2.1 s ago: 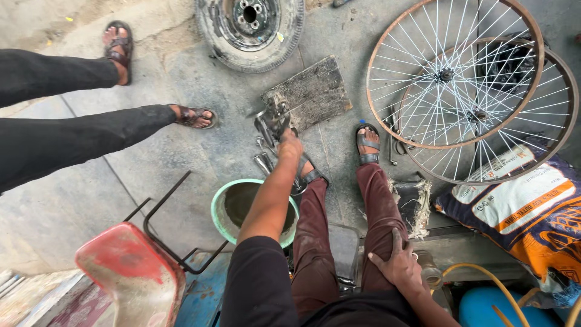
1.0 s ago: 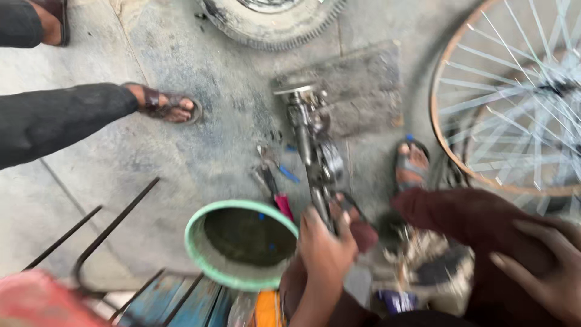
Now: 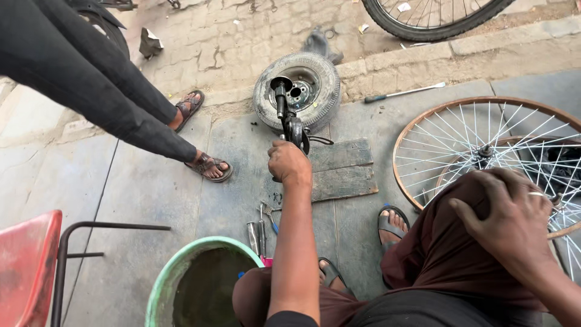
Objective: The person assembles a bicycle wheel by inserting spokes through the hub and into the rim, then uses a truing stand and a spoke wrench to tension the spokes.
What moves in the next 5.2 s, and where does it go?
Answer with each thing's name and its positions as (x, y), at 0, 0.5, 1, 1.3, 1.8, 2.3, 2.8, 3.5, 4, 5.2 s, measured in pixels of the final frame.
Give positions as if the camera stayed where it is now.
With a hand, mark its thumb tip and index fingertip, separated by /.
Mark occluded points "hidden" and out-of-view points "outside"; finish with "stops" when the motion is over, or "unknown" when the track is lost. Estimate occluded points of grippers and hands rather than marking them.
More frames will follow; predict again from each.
metal wheel truing stand on wooden base: (304, 150) (312, 162) (306, 168) (307, 169) (307, 168) (306, 166) (302, 162) (303, 154) (323, 163) (312, 149)
left hand: (292, 150)/(280, 150) (271, 169)/(263, 150) (261, 171)/(258, 162) (260, 168)/(258, 162) (260, 168)/(257, 160) (260, 167)/(256, 158) (265, 168)/(260, 159) (279, 142)/(273, 127) (269, 171)/(260, 169) (324, 147)/(298, 139)
right hand: (454, 208)/(478, 175) (358, 184)/(364, 166) (332, 169)/(327, 159) (332, 159)/(332, 159) (332, 164)/(333, 159) (327, 149)/(326, 147) (359, 105)/(360, 114) (312, 120)/(332, 108) (348, 139)/(361, 123) (303, 136)/(318, 111)

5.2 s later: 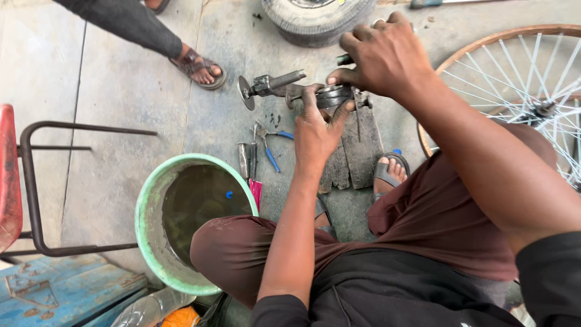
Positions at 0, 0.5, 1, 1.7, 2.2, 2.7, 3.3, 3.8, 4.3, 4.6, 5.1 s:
metal wheel truing stand on wooden base: (338, 102) (340, 119) (341, 117) (348, 107) (346, 113) (343, 122) (344, 118) (340, 119) (326, 122) (330, 134) (333, 126)
left hand: (353, 104)/(322, 86) (362, 151)/(336, 134) (344, 104)/(319, 93) (349, 99)/(330, 90) (353, 160)/(340, 142) (358, 206)/(354, 178) (285, 85)/(256, 63) (285, 59)/(273, 88) (281, 68)/(266, 73) (260, 118)/(258, 87) (258, 94)/(242, 79)
right hand: (329, 81)/(355, 46) (332, 86)/(347, 43) (360, 108)/(359, 88) (369, 96)/(368, 101) (385, 97)/(383, 104) (375, 107)/(380, 111) (373, 100)/(374, 96) (371, 106)/(372, 94) (407, 68)/(407, 67) outside/(486, 6) (383, 84)/(386, 73)

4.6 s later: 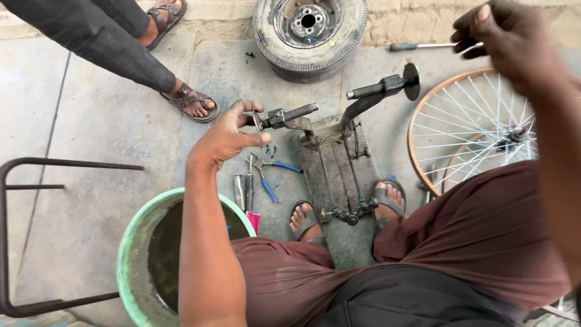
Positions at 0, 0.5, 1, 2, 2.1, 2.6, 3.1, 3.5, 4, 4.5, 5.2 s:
left hand: (269, 135)/(262, 107) (265, 112)/(248, 98) (272, 130)/(266, 109) (271, 131)/(265, 111) stops
right hand: (483, 17)/(467, 34) (386, 100)/(386, 92) (296, 105)/(304, 112) (293, 109)/(302, 117) (291, 111)/(299, 113) (290, 106)/(303, 122) (291, 106)/(305, 123) (290, 108)/(299, 119) (291, 109)/(303, 119) (292, 107)/(304, 125) (290, 110)/(299, 111)

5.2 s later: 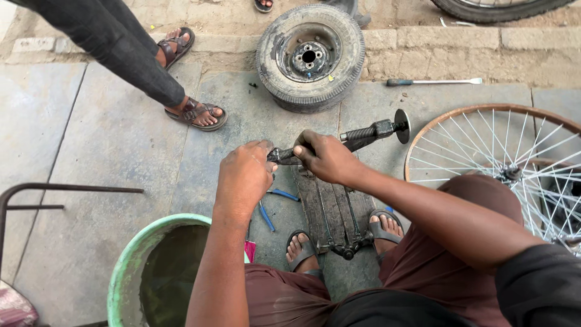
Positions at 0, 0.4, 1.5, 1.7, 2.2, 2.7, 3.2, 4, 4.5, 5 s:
metal wheel truing stand on wooden base: (329, 187) (331, 187) (336, 186) (340, 188) (346, 190) (339, 175) (337, 176) stops
left hand: (274, 166)/(269, 150) (276, 167)/(270, 148) (274, 164)/(271, 148) (274, 162)/(272, 148) (276, 158)/(271, 140) (338, 104)/(336, 130) (340, 112)/(340, 124) (337, 110)/(341, 133) (341, 112)/(342, 137) (345, 114)/(344, 133)
right hand: (292, 147)/(301, 148) (295, 145)/(304, 153) (288, 146)/(296, 149) (288, 150)/(294, 145) (286, 150)/(296, 147) (400, 70)/(399, 96) (385, 117)/(379, 97) (386, 98)/(380, 109) (387, 103)/(380, 109) (387, 106)/(382, 105)

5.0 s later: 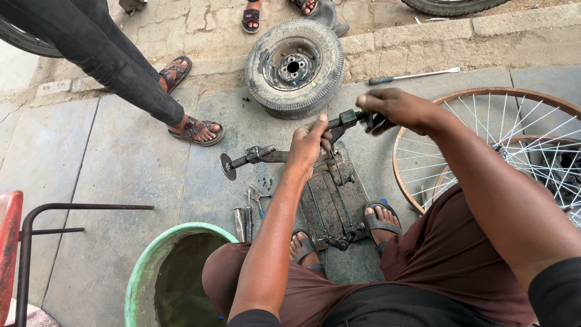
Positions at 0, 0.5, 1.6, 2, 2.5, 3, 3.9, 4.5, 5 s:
left hand: (326, 116)/(328, 134) (327, 120)/(330, 132) (332, 119)/(329, 133) (333, 121)/(334, 127) (332, 117)/(335, 131) (333, 113)/(338, 137) (334, 110)/(339, 136) (335, 120)/(338, 133) (336, 115)/(342, 141)
right hand: (361, 105)/(361, 105) (364, 108)/(361, 105) (369, 97)/(363, 94) (368, 102)/(367, 94) (371, 94)/(368, 92) (372, 96)/(371, 100) (367, 97)/(371, 94) (379, 81)/(388, 81) (379, 83)/(390, 75)

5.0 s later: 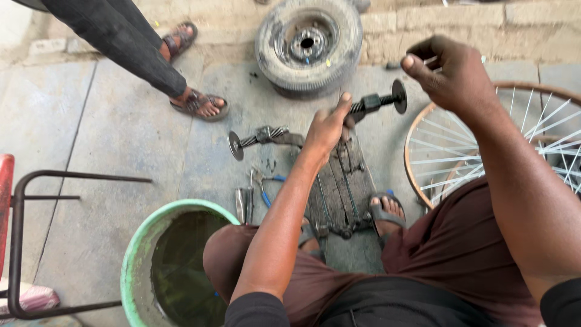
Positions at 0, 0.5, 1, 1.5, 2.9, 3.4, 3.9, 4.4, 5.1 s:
left hand: (351, 96)/(354, 124) (354, 100)/(353, 111) (354, 102)/(351, 107) (355, 97)/(351, 118) (362, 113)/(355, 102) (338, 137)/(325, 130) (301, 147)/(285, 146) (297, 132)/(295, 134) (304, 134)/(293, 135)
right hand: (403, 62)/(416, 53) (403, 65)/(419, 50) (407, 67)/(421, 53) (406, 68)/(420, 50) (390, 90)/(384, 91) (393, 101)/(391, 95) (400, 100)/(410, 97) (398, 103)/(404, 96) (408, 101)/(411, 98)

